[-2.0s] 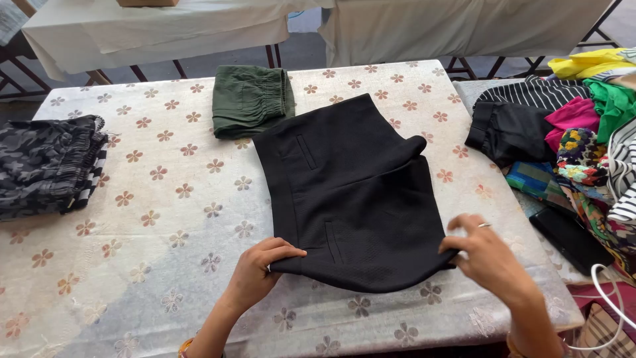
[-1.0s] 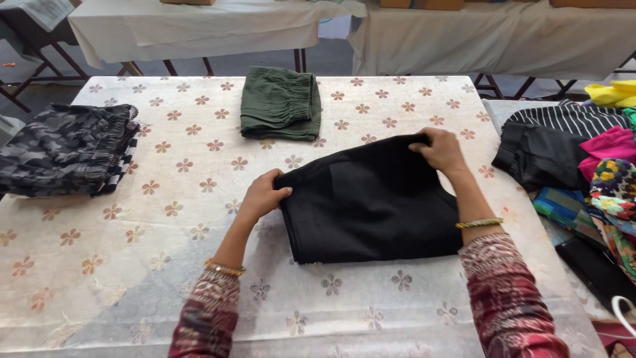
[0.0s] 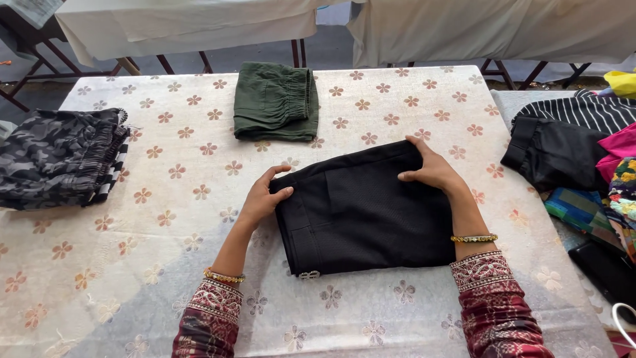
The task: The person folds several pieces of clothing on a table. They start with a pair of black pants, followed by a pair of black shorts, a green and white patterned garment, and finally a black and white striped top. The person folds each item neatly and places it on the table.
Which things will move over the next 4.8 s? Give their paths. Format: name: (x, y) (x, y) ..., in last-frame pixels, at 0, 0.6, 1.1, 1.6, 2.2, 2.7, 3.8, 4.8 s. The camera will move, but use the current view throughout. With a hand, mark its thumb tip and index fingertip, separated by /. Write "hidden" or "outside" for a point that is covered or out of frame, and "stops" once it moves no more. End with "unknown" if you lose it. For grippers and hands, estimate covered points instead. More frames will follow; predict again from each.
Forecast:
black shorts with silver buckle: (364, 211) (359, 197) (359, 195) (361, 195) (359, 194) (364, 213) (384, 221) (383, 222)
left hand: (293, 191)/(291, 169) (285, 191)/(283, 168) (284, 191)/(286, 167) (284, 191)/(284, 168) (269, 200)/(285, 189) (295, 237)/(293, 224) (340, 203)/(347, 173) (344, 204)/(328, 163)
right hand: (401, 179)/(408, 138) (350, 183)/(351, 149) (410, 171)/(418, 149) (369, 213)/(359, 188) (333, 244)/(303, 235) (371, 266)/(360, 252) (431, 234)/(446, 207) (420, 230)/(448, 197)

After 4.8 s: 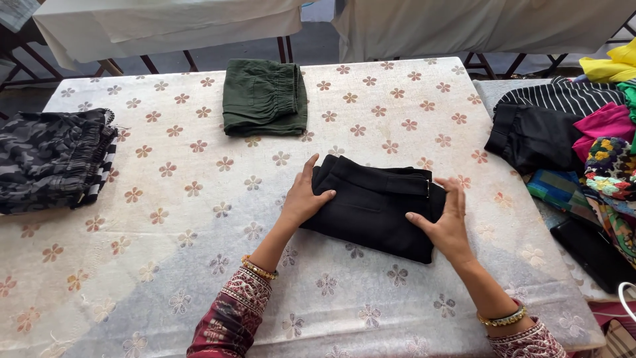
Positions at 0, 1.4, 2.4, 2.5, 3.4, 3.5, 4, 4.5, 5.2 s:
black shorts with silver buckle: (372, 209) (357, 198) (365, 203) (367, 205) (365, 193) (354, 176) (257, 24) (259, 74) (264, 71)
left hand: (333, 194)/(316, 154) (307, 223)/(298, 198) (335, 196)/(325, 165) (337, 198)/(326, 179) (343, 205)/(347, 168) (331, 193)/(340, 158) (251, 72)/(250, 35) (253, 93)/(247, 75) (280, 103)/(273, 87)
right hand: (407, 215)/(432, 182) (397, 178)/(414, 143) (383, 224)/(401, 179) (388, 223)/(406, 179) (383, 219)/(398, 165) (371, 202)/(387, 146) (289, 69)/(302, 9) (289, 91)/(294, 73) (341, 152)/(334, 136)

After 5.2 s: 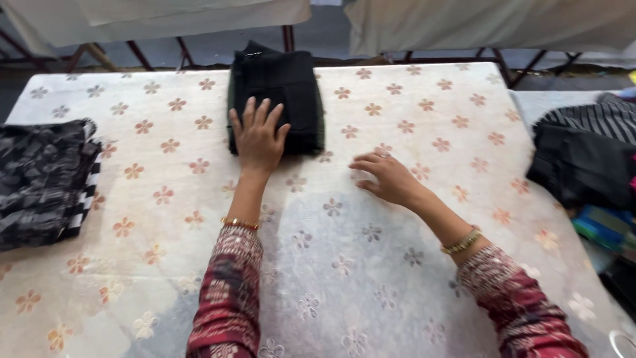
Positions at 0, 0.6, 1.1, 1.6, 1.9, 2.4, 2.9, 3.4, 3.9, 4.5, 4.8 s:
shiny black shorts with lace trim: (581, 167) (553, 159) (585, 161) (467, 216) (449, 249) (449, 249) (432, 240) (401, 185) (386, 205) (377, 205) (376, 225)
left hand: (288, 124)/(279, 105) (358, 218)/(357, 203) (369, 228)/(377, 226) (342, 218)/(366, 225) (349, 236)/(360, 207) (378, 342)/(416, 292) (338, 276)/(362, 275) (298, 190)/(297, 189) (269, 230)/(286, 225) (258, 239)/(270, 223) (294, 270)/(301, 261)
right hand: (357, 184)/(349, 164) (514, 180)/(536, 167) (560, 174)/(567, 181) (357, 291)/(347, 287) (342, 336)/(323, 317) outside (512, 216)/(500, 177) (531, 184)/(536, 181) (533, 229)/(528, 231) (514, 261)/(506, 248) (483, 243)/(478, 213)

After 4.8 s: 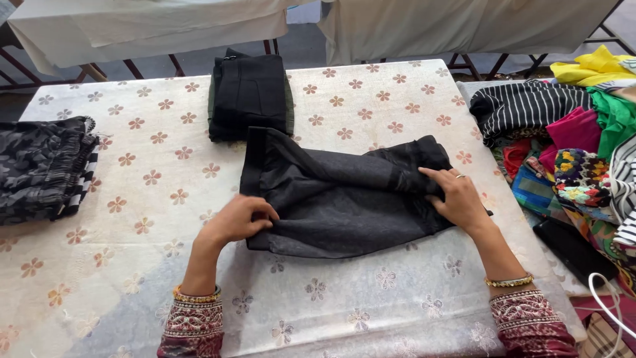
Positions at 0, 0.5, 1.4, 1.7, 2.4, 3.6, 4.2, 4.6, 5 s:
shiny black shorts with lace trim: (348, 197) (348, 205) (363, 204) (360, 202) (363, 204) (365, 209) (359, 205) (338, 203) (328, 204)
left hand: (270, 225)/(276, 219) (274, 252)/(279, 224) (280, 217)/(288, 201) (233, 176)/(242, 176) (268, 206)/(270, 196) (242, 231)/(260, 206) (256, 236)/(233, 181) (242, 229)/(212, 180) (227, 225)/(208, 186)
right hand: (430, 197)/(423, 171) (466, 209)/(442, 174) (296, 165)/(290, 159) (286, 237)/(279, 233) (294, 247)/(282, 245) (301, 242)/(283, 238) (369, 225)/(332, 215) (429, 188)/(420, 186) (437, 226)/(414, 208)

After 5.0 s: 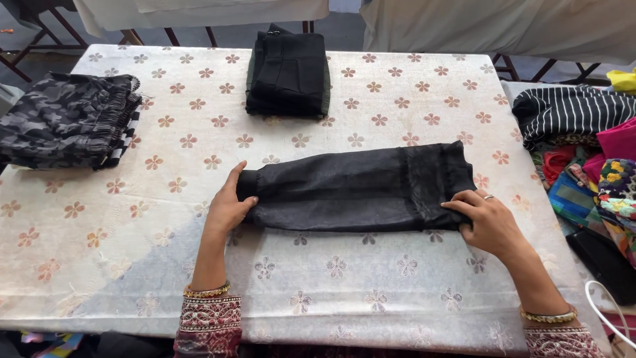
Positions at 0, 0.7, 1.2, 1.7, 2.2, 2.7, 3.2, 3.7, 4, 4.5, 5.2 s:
shiny black shorts with lace trim: (358, 190) (362, 190) (363, 185) (371, 186) (370, 190) (395, 192) (440, 197) (440, 198) (438, 198) (441, 195) (419, 144)
left hand: (258, 199)/(243, 160) (328, 198)/(326, 167) (320, 196)/(315, 166) (280, 175)/(276, 156) (265, 207)/(227, 164) (294, 179)/(275, 151) (414, 190)/(406, 165) (402, 211)/(402, 181) (374, 186)/(364, 163) (378, 199)/(384, 178) (355, 167)/(370, 136)
right hand: (467, 224)/(445, 204) (342, 213)/(338, 175) (395, 197)/(398, 166) (399, 197)/(402, 165) (367, 228)/(350, 209) (384, 211)/(374, 197) (443, 174)/(438, 155) (453, 194)/(475, 156) (448, 197)/(472, 161) (461, 205)/(478, 155) (441, 167)/(462, 115)

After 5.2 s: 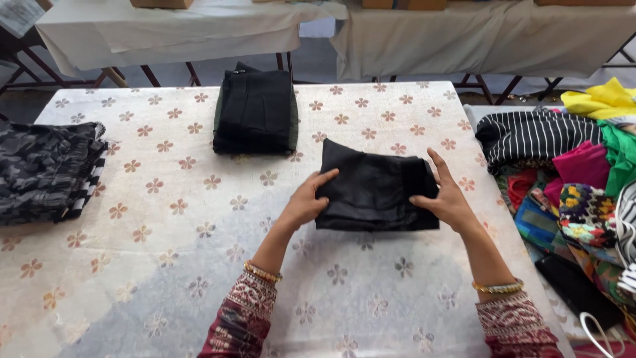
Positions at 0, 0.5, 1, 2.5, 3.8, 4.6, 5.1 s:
shiny black shorts with lace trim: (378, 188) (351, 89) (341, 95) (339, 109) stops
green and white leaf-print garment: hidden hidden hidden outside (428, 266) (335, 237) (272, 238)
left hand: (325, 201)/(339, 170) (310, 107)/(319, 81) (336, 124)/(326, 106) (278, 232)/(279, 206) (253, 194)/(262, 194) (169, 185)/(170, 181) (65, 221)/(69, 211)
right hand: (410, 201)/(427, 148) (383, 106)/(405, 70) (379, 130)/(388, 106) outside (328, 256)/(313, 228) (401, 261)/(389, 224) (509, 223)/(493, 206)

